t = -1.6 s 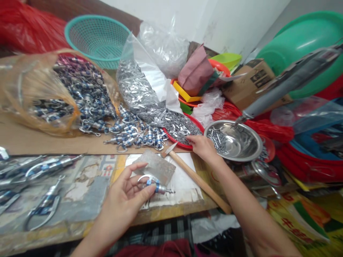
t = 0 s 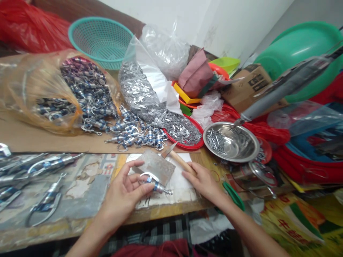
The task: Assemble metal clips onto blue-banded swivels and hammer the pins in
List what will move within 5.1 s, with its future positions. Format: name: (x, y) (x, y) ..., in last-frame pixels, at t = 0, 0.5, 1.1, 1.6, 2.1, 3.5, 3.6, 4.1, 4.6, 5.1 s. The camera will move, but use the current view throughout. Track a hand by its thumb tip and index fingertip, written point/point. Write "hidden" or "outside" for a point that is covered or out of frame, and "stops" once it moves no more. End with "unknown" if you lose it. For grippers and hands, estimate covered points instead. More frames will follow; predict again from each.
wooden-handled hammer: (194, 173) (196, 188) (193, 171) stops
blue-banded metal swivel: (155, 185) (155, 185) (156, 182) (157, 180) (153, 175) (151, 178) (151, 179) (156, 184) (154, 181) (153, 181)
small silver metal clip: hidden hidden hidden (188, 138) (152, 170) hidden hidden hidden hidden hidden
left hand: (156, 182)/(144, 163) (157, 181)/(142, 162) (153, 182)/(153, 181) (153, 179)/(154, 177) (150, 178)/(152, 166) (152, 183)/(149, 169) (155, 185)/(147, 162) (160, 184)/(146, 163) (155, 181)/(142, 162) (155, 182)/(143, 163)
right hand: (186, 173)/(184, 168) (196, 197)/(182, 180) (188, 151)/(184, 149) (189, 137)/(185, 136) (164, 175)/(153, 180) (164, 184)/(153, 182) (160, 187)/(154, 182) (186, 142)/(183, 138) (165, 163)/(163, 165) (158, 172)/(154, 176)

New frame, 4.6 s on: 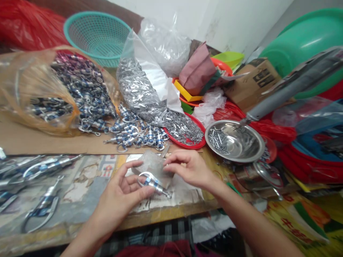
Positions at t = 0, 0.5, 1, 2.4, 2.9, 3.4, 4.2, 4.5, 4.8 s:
wooden-handled hammer: (194, 171) (194, 171) (194, 171) (201, 184) (209, 185) stops
blue-banded metal swivel: (154, 184) (153, 184) (151, 183) (147, 184) hidden hidden (30, 196) stops
blue-banded metal swivel: hidden hidden hidden hidden (121, 135) (117, 125) (156, 176) (150, 179) (153, 178)
small silver metal clip: hidden hidden hidden hidden hidden (186, 135) (176, 139) (154, 176) (151, 176)
left hand: (155, 184)/(142, 163) (156, 186)/(143, 164) (156, 186)/(143, 165) (142, 186)/(130, 163) (119, 139)/(123, 138) (125, 130)/(115, 115) (156, 180)/(158, 166) (156, 181)/(158, 166) (152, 179)/(152, 174)
right hand: (166, 165)/(164, 166) (158, 174)/(154, 179) (163, 183)/(152, 186) (201, 191)/(194, 175) (191, 142)/(188, 138) (186, 134)/(183, 135) (180, 141)/(176, 138) (158, 176)/(157, 173) (159, 185)/(160, 172)

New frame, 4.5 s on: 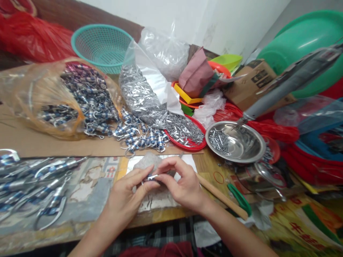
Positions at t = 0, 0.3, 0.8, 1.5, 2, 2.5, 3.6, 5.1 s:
wooden-handled hammer: (208, 186) (208, 186) (208, 186) (208, 186) (208, 186) (208, 186) (208, 186) (200, 186)
blue-banded metal swivel: (150, 179) (152, 178) (156, 181) (155, 187) (154, 187) (153, 185) (149, 185) (154, 186)
left hand: (155, 181)/(158, 167) (152, 180)/(152, 174) (151, 182)/(153, 184) (159, 187)/(143, 161) (157, 188)/(142, 164) stops
right hand: (157, 176)/(156, 173) (158, 185)/(158, 172) (166, 193)/(155, 188) (165, 162)/(158, 157) (167, 158)/(160, 158) (157, 178)/(151, 179) (153, 177)/(148, 176) (192, 191)/(186, 170)

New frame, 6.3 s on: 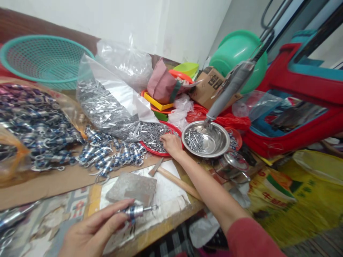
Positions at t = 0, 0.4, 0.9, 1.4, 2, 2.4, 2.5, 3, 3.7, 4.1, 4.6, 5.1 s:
blue-banded metal swivel: (134, 211) (136, 214) (132, 221) (130, 223) (129, 220) (130, 221) (129, 225) (131, 216) (131, 210) (130, 210) (127, 207) (131, 210)
small silver metal clip: (162, 138) (133, 183) (129, 218) (130, 219) hidden hidden hidden hidden hidden hidden hidden hidden
left hand: (126, 208)/(128, 202) (128, 213)/(124, 194) (129, 219)/(132, 208) (128, 226)/(132, 211) (126, 219)/(129, 216) (127, 219)/(131, 216) (126, 219)/(129, 211) (132, 218)/(119, 191) (129, 211)/(116, 191) (129, 211)/(117, 191) (130, 210)/(119, 190) (130, 210)/(121, 189)
right hand: (161, 139)/(160, 138) (138, 176)/(135, 176) (133, 216)/(129, 218) (132, 215)/(128, 215) (144, 236)/(132, 230) (146, 232)/(133, 230) (144, 227)/(130, 228) (163, 147)/(161, 144) (149, 163)/(147, 163) (137, 194)/(129, 190) (133, 204)/(133, 208) (159, 192)/(144, 187)

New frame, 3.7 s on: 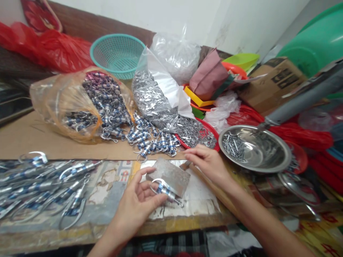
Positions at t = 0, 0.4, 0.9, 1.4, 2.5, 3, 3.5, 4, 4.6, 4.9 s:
blue-banded metal swivel: (166, 192) (165, 191) (163, 188) (166, 191) (167, 191) (171, 205) (171, 199) (168, 203) (168, 201) (168, 194)
small silver metal clip: hidden hidden hidden hidden hidden (200, 141) (176, 176) (171, 201) (174, 198) hidden
left hand: (166, 192)/(154, 170) (167, 192)/(155, 171) (167, 191)/(156, 170) (167, 191)/(157, 171) (167, 192)/(162, 180) (163, 196)/(168, 201) (164, 199)/(162, 177) (164, 202)/(169, 200) (165, 196)/(167, 198) (170, 199)/(159, 176)
right hand: (186, 155)/(183, 154) (173, 180)/(166, 174) (170, 187)/(168, 191) (194, 186)/(179, 176) (200, 186)/(195, 169) (200, 142)/(197, 140) (183, 173)/(177, 172) (178, 202)/(170, 198) (184, 212)/(168, 209) (186, 170)/(181, 168)

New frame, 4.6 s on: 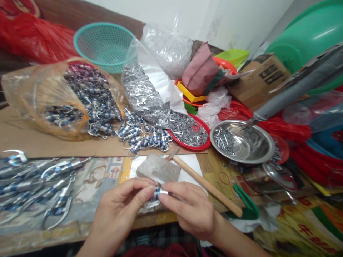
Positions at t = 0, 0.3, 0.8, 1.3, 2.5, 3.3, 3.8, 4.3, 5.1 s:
wooden-handled hammer: (203, 181) (203, 181) (203, 181) (203, 181) (203, 181) (207, 177) (205, 183) (208, 186) (208, 186)
blue-banded metal swivel: (157, 194) (158, 188) (159, 188) (159, 188) (155, 185) (159, 187) (146, 187) hidden hidden
left hand: (154, 190)/(156, 192) (159, 192)/(150, 171) (160, 189)/(148, 171) (159, 189)/(147, 170) (159, 190)/(147, 170) (159, 188)/(147, 169) (140, 188)/(129, 167) unknown
right hand: (172, 204)/(156, 202) (176, 164)/(171, 163) (194, 138)/(191, 136) (194, 136)/(192, 138) (165, 197)/(157, 195) (207, 192)/(196, 174) (202, 186)/(196, 171) (186, 139)/(185, 134) (170, 144)/(168, 143)

